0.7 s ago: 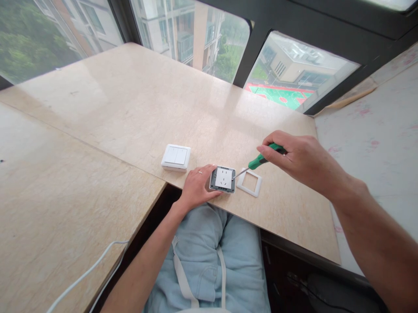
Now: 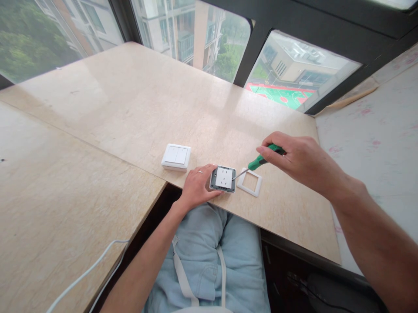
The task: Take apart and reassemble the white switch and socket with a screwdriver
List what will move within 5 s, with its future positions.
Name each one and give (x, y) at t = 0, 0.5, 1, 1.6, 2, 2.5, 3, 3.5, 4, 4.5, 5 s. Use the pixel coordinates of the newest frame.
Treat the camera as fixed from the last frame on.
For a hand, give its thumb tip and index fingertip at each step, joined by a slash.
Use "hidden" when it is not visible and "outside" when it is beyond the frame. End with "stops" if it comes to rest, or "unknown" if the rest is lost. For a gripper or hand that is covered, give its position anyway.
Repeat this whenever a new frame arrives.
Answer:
green-handled screwdriver: (255, 162) (257, 161) (256, 162) (255, 163) (257, 164) (257, 164) (257, 163) (257, 163) (258, 163) (276, 169) (273, 213)
left hand: (221, 191)/(218, 166) (220, 191)/(218, 166) (221, 191)/(218, 166) (221, 192)/(218, 166) (221, 191)/(218, 166) (221, 191)/(218, 166) (221, 191)/(218, 166) (221, 191)/(218, 166) (221, 191)/(218, 166) (223, 194)/(217, 165) (232, 176)/(228, 182)
right hand: (260, 149)/(264, 154) (261, 148)/(265, 154) (259, 150)/(263, 156) (258, 150)/(262, 156) (262, 151)/(265, 158) (260, 151)/(265, 157) (261, 150)/(266, 156) (262, 150)/(265, 155) (263, 150)/(266, 156) (284, 144)/(292, 159) (271, 180)/(270, 196)

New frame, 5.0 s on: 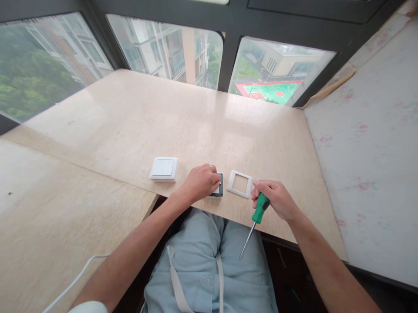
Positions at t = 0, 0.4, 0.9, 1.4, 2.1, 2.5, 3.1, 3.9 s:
green-handled screwdriver: (258, 215) (258, 217) (244, 222) (242, 224) (240, 223) (240, 223) (238, 222) (245, 193)
small metal screw: hidden hidden hidden hidden hidden (212, 171) (149, 150) (131, 153)
left hand: (218, 181)/(215, 187) (219, 181)/(216, 187) (224, 184)/(222, 188) (222, 184)/(221, 187) (223, 177)/(218, 182) (208, 168)/(207, 170) (152, 152)/(147, 150) (207, 199)/(196, 177)
right hand: (252, 181)/(256, 197) (254, 185)/(255, 200) (238, 189)/(241, 204) (238, 192)/(239, 205) (238, 192)/(239, 205) (239, 192)/(240, 205) (236, 193)/(238, 205) (263, 170)/(260, 180)

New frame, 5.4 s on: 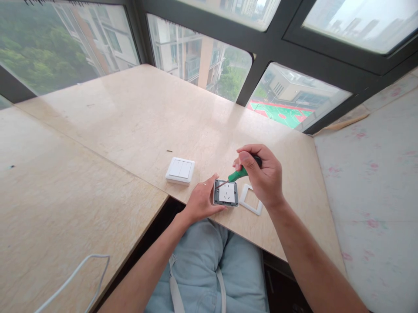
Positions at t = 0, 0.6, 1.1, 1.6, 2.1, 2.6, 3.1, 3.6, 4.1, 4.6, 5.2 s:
green-handled screwdriver: (237, 175) (237, 177) (237, 179) (231, 186) (226, 177) (233, 177) (234, 175) (237, 174) (237, 177) stops
right hand: (242, 154)/(239, 154) (239, 158)/(236, 157) (242, 159)/(239, 158) (234, 173)/(226, 173) (230, 174)/(226, 178) (235, 169)/(232, 169) (237, 172)/(232, 168) (240, 173)/(232, 166) (240, 170)/(229, 164) (242, 183)/(229, 173) (234, 183)/(227, 166)

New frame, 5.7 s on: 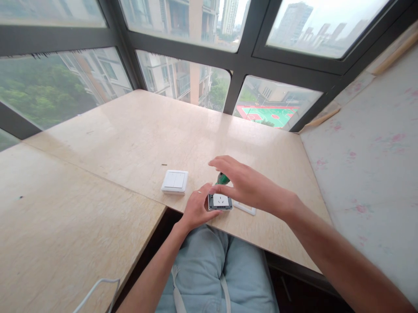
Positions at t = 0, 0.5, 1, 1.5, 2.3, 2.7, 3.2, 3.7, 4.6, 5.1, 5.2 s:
green-handled screwdriver: (222, 180) (222, 179) (223, 178) (231, 173) (265, 194) (278, 201) (291, 214) hidden hidden hidden hidden
white socket module with dark rim: (220, 201) (220, 200) (220, 199) (220, 198) (216, 198) (217, 199) (218, 200) (216, 198) (209, 180) (179, 164) (175, 162)
white socket back box: (220, 210) (220, 211) (221, 210) (220, 210) (217, 210) (216, 210) (217, 212) (218, 213) (220, 201) stops
left hand: (222, 211)/(214, 185) (222, 211)/(215, 184) (221, 211)/(215, 185) (220, 212)/(214, 183) (220, 212)/(209, 179) (222, 213)/(210, 181) (221, 214)/(211, 182) (221, 215)/(210, 181) (202, 181)/(199, 176) (175, 165)/(169, 162) (170, 164)/(165, 159)
right hand: (213, 186)/(207, 170) (212, 184)/(207, 166) (219, 183)/(211, 167) (232, 160)/(224, 150) (215, 206)/(207, 190) (224, 208)/(213, 191) (230, 210)/(221, 192) (224, 211)/(216, 193) (216, 190)/(210, 171) (187, 174)/(183, 160) (182, 172)/(179, 158)

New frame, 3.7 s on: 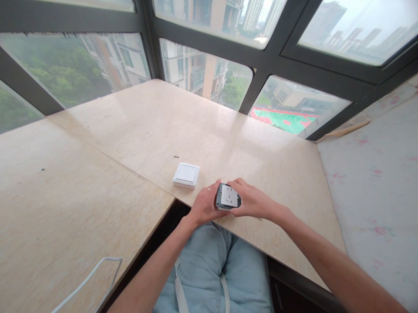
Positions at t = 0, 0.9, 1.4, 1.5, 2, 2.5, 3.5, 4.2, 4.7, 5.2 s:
white socket module with dark rim: (228, 197) (225, 177) (195, 158) (191, 155) (185, 147) (182, 151) (190, 147) stops
white socket back box: (226, 211) (229, 200) (229, 200) (229, 200) (229, 200) (229, 200) (229, 200) (229, 200) (230, 199) (180, 154)
left hand: (229, 214)/(222, 179) (216, 177)/(213, 173) (189, 158)/(184, 154) (185, 156)/(180, 151) (183, 146)/(181, 147) (176, 147)/(177, 151) (167, 153)/(168, 150) (164, 155)/(166, 153) (224, 213)/(233, 182) (186, 164)/(167, 141)
right hand: (233, 210)/(227, 191) (229, 189)/(224, 168) (200, 168)/(198, 154) (195, 166)/(194, 152) (190, 156)/(190, 143) (184, 161)/(187, 149) (191, 157)/(192, 146) (237, 171)/(236, 163) (260, 222)/(253, 198) (257, 219)/(257, 203)

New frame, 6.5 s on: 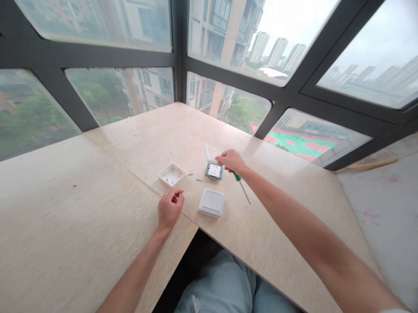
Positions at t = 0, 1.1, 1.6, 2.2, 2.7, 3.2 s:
green-handled screwdriver: (238, 178) hidden (252, 208) (261, 222) (278, 218) (278, 218)
white square cover frame: (213, 155) (195, 162) stops
white light switch: (212, 203) (212, 203) (212, 201) (235, 217) (244, 222) (239, 222)
left hand: (181, 194)/(184, 192) (180, 192)/(182, 190) (215, 217)/(201, 187) (237, 235)/(231, 204) (239, 236)/(235, 207) (236, 238)/(235, 202)

